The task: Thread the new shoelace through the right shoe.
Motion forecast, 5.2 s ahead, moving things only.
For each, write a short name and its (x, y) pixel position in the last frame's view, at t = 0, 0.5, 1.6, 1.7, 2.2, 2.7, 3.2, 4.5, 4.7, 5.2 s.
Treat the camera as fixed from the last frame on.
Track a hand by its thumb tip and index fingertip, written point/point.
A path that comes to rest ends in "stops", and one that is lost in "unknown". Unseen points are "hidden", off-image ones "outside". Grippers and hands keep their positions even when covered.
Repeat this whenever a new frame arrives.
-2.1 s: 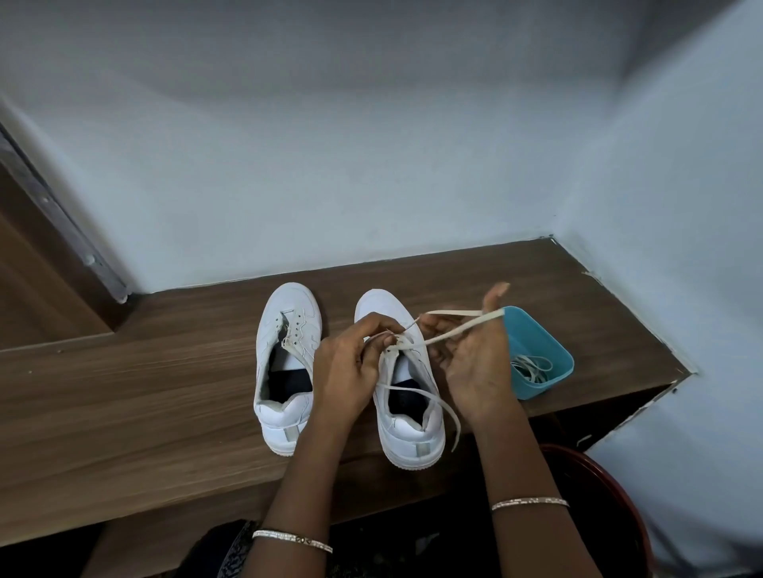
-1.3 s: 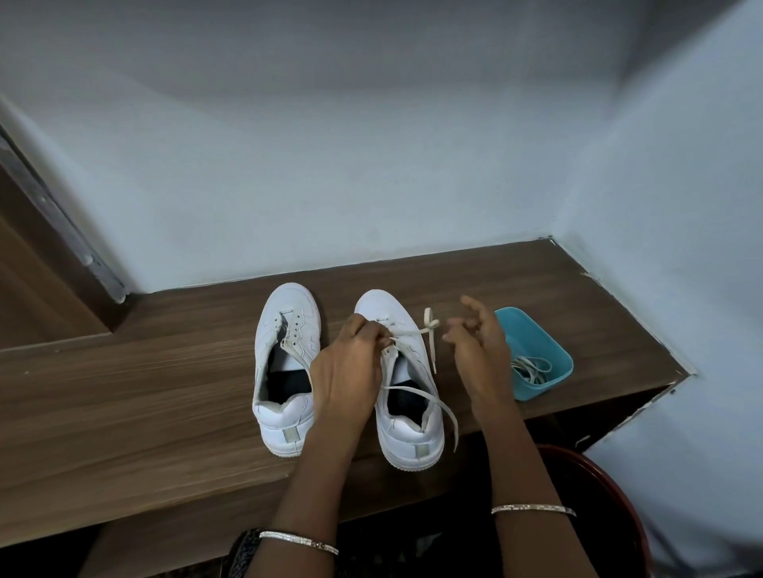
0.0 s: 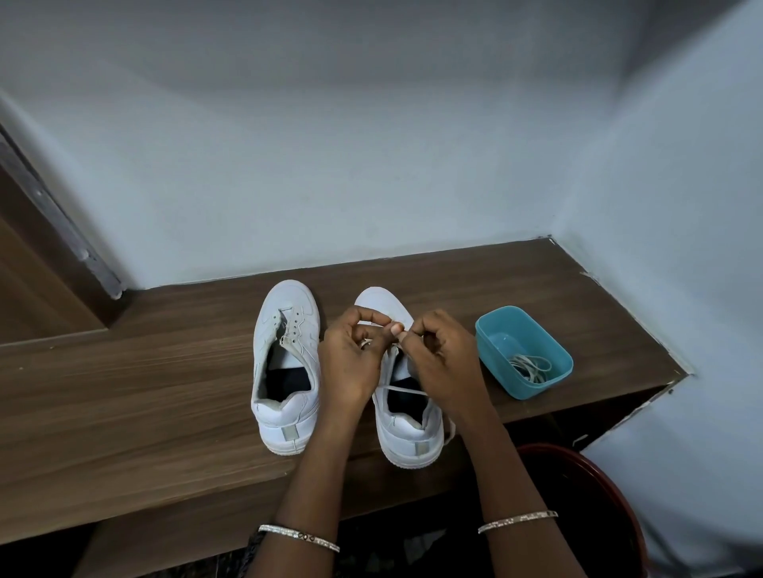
cream flat shoelace: (395, 347) (400, 343) (396, 343) (397, 342) (399, 342) (395, 346) (397, 345) (403, 333) (404, 330) (398, 332)
left hand: (398, 326)/(388, 323) (394, 325)/(384, 322) (384, 321)/(376, 319) (387, 322)/(379, 321) (397, 342)/(390, 327) (348, 340)/(348, 346) (371, 339)/(368, 352) (392, 322)/(406, 322) (396, 333)/(401, 329) (398, 334)/(398, 317)
right hand: (400, 329)/(413, 347) (405, 335)/(421, 338) (455, 347)/(457, 346) (427, 337)/(430, 335) (412, 337)/(416, 335) (430, 346)/(436, 351) (433, 342)/(434, 350) (418, 316)/(406, 314) (412, 324)/(403, 317) (405, 328)/(402, 326)

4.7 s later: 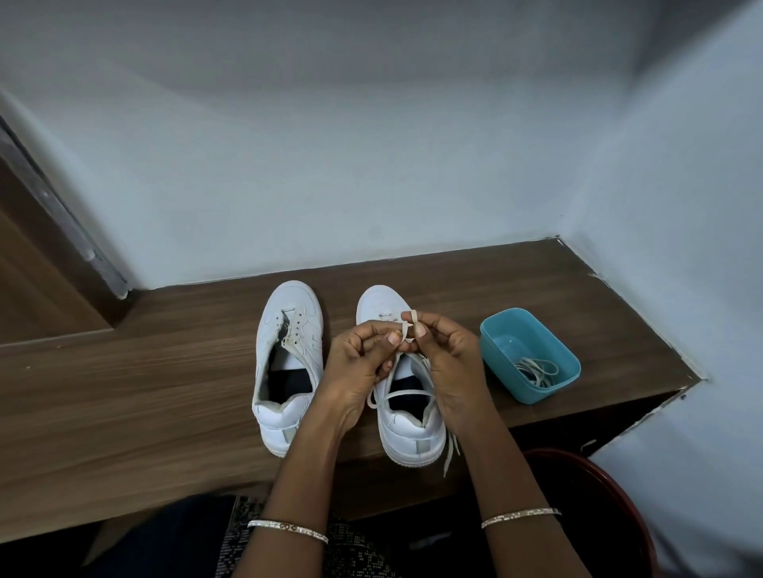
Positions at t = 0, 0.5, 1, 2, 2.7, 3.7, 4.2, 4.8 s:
cream flat shoelace: (407, 333) (400, 334) (399, 353) (410, 346) (395, 343) (398, 338) (398, 336) (401, 344)
left hand: (399, 335)/(403, 331) (400, 337)/(400, 319) (400, 328)/(393, 332) (392, 352)/(397, 338) (386, 332)/(397, 354) (375, 334)/(382, 325) (371, 334)/(372, 327) (352, 347)/(348, 334)
right hand: (415, 326)/(406, 318) (408, 331)/(405, 328) (406, 322)/(403, 328) (419, 332)/(419, 309) (389, 362)/(405, 342) (414, 338)/(417, 336) (416, 340)/(421, 339) (438, 335)/(441, 340)

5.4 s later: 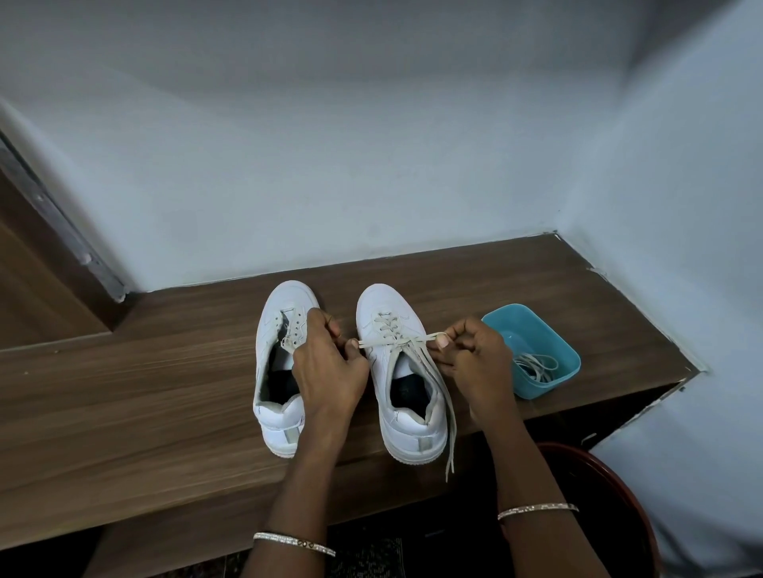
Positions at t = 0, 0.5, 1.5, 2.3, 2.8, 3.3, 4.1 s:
cream flat shoelace: (399, 342) (412, 346) (387, 367) (395, 342) (391, 351) (391, 346) (399, 341)
left hand: (348, 345)/(337, 333) (427, 340)/(407, 357) (381, 317)/(398, 313) (372, 335)/(373, 326) (402, 375)/(407, 396) (395, 362)/(406, 389) (326, 347)/(349, 321)
right hand: (439, 342)/(441, 345) (424, 357)/(428, 335) (405, 346)/(392, 342) (428, 337)/(431, 335) (447, 331)/(440, 323) (400, 355)/(393, 360) (451, 339)/(451, 336)

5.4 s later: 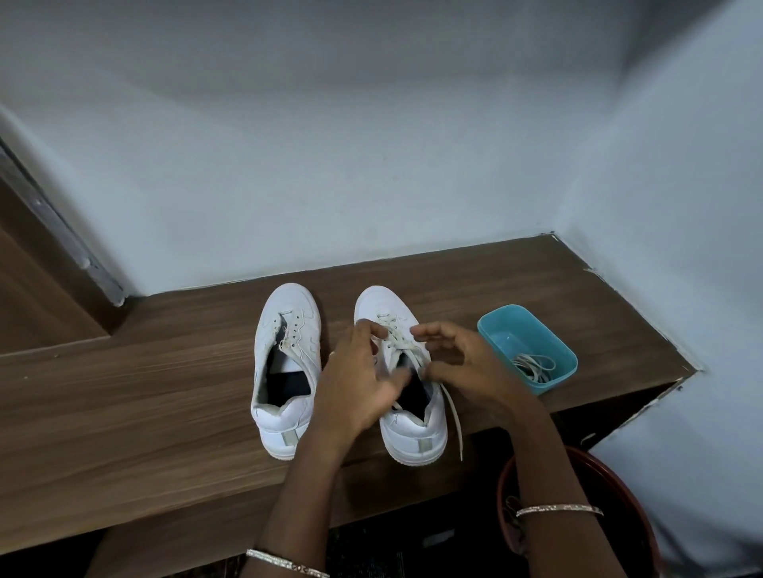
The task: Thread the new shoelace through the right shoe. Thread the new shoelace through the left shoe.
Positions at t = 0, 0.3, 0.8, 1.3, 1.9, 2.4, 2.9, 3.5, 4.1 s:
cream flat shoelace: (534, 367) (534, 367) (534, 367) (528, 362) (522, 357) (522, 323) (402, 332) (303, 331) (269, 361)
left hand: (408, 372)/(389, 336) (389, 363)/(375, 340) (387, 360)/(370, 336) (401, 343)/(402, 325) (477, 351)/(490, 345) (471, 331)/(474, 321) (370, 330)/(381, 326) (185, 345)/(212, 340) (253, 316)/(269, 311)
right hand: (417, 373)/(409, 333) (407, 366)/(413, 342) (418, 364)/(423, 346) (483, 335)/(483, 331) (527, 351)/(530, 341) (525, 312)/(532, 306) (413, 319)/(410, 320) (401, 301)/(393, 292) (289, 357)/(276, 316)

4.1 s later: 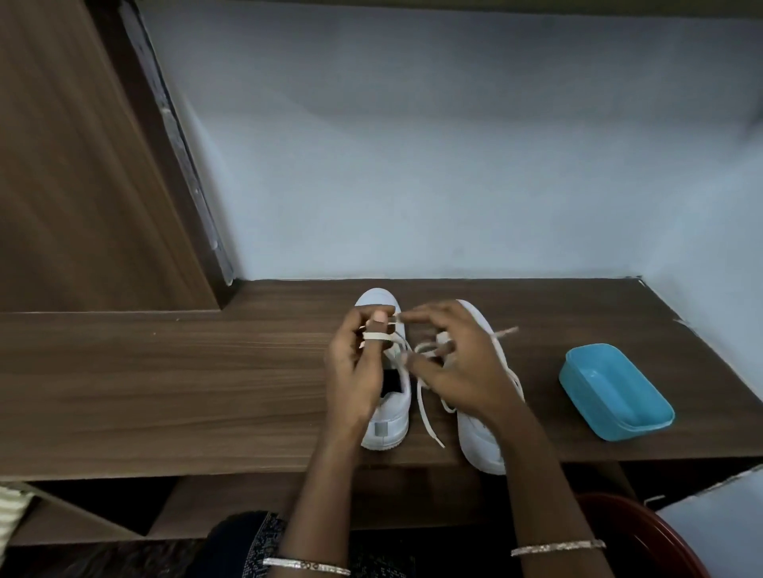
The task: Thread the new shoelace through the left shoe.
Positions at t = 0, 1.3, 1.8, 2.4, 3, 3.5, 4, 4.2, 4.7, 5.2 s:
cream flat shoelace: (409, 354) (418, 384) (435, 397) (431, 395) (430, 386) (429, 386) (425, 382) (426, 383) (424, 389) (421, 395)
left hand: (380, 312)/(393, 311) (391, 332)/(392, 300) (319, 346)/(341, 355) (388, 299)/(387, 304) (383, 285)/(388, 287) (410, 320)/(407, 318) (357, 299)/(354, 304) (386, 319)/(364, 317) (370, 319)/(362, 327) (353, 324)/(368, 327)
right hand: (405, 354)/(399, 316) (409, 336)/(395, 315) (519, 315)/(505, 314) (384, 293)/(380, 309) (420, 288)/(409, 297) (396, 283)/(390, 308) (421, 276)/(412, 281) (406, 273)/(402, 275) (385, 312)/(381, 313) (377, 320)/(373, 322)

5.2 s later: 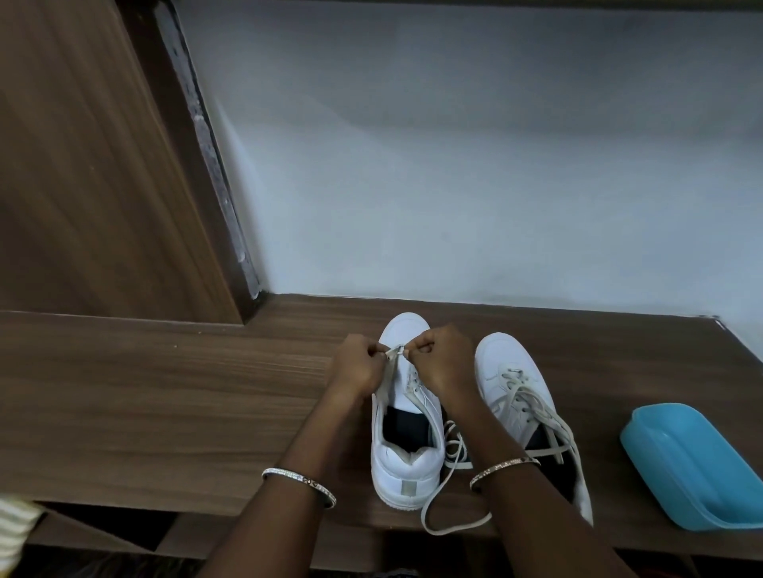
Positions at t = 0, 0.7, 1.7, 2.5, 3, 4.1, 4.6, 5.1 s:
cream flat shoelace: (454, 447) (445, 462) (450, 453) (404, 357) (455, 427) (455, 351) (433, 302) (436, 355)
left hand: (381, 356)/(398, 359) (389, 350)/(392, 350) (385, 339)/(382, 359) (218, 253)/(225, 243) (417, 333)/(427, 326) (391, 298)/(401, 285) (360, 277)/(361, 311) (410, 296)/(411, 284)
right hand: (408, 352)/(404, 354) (392, 359)/(400, 354) (403, 355)/(408, 349) (432, 362)/(436, 355) (409, 335)/(413, 330) (521, 309)/(505, 297) (503, 319)/(499, 318) (486, 312)/(484, 313)

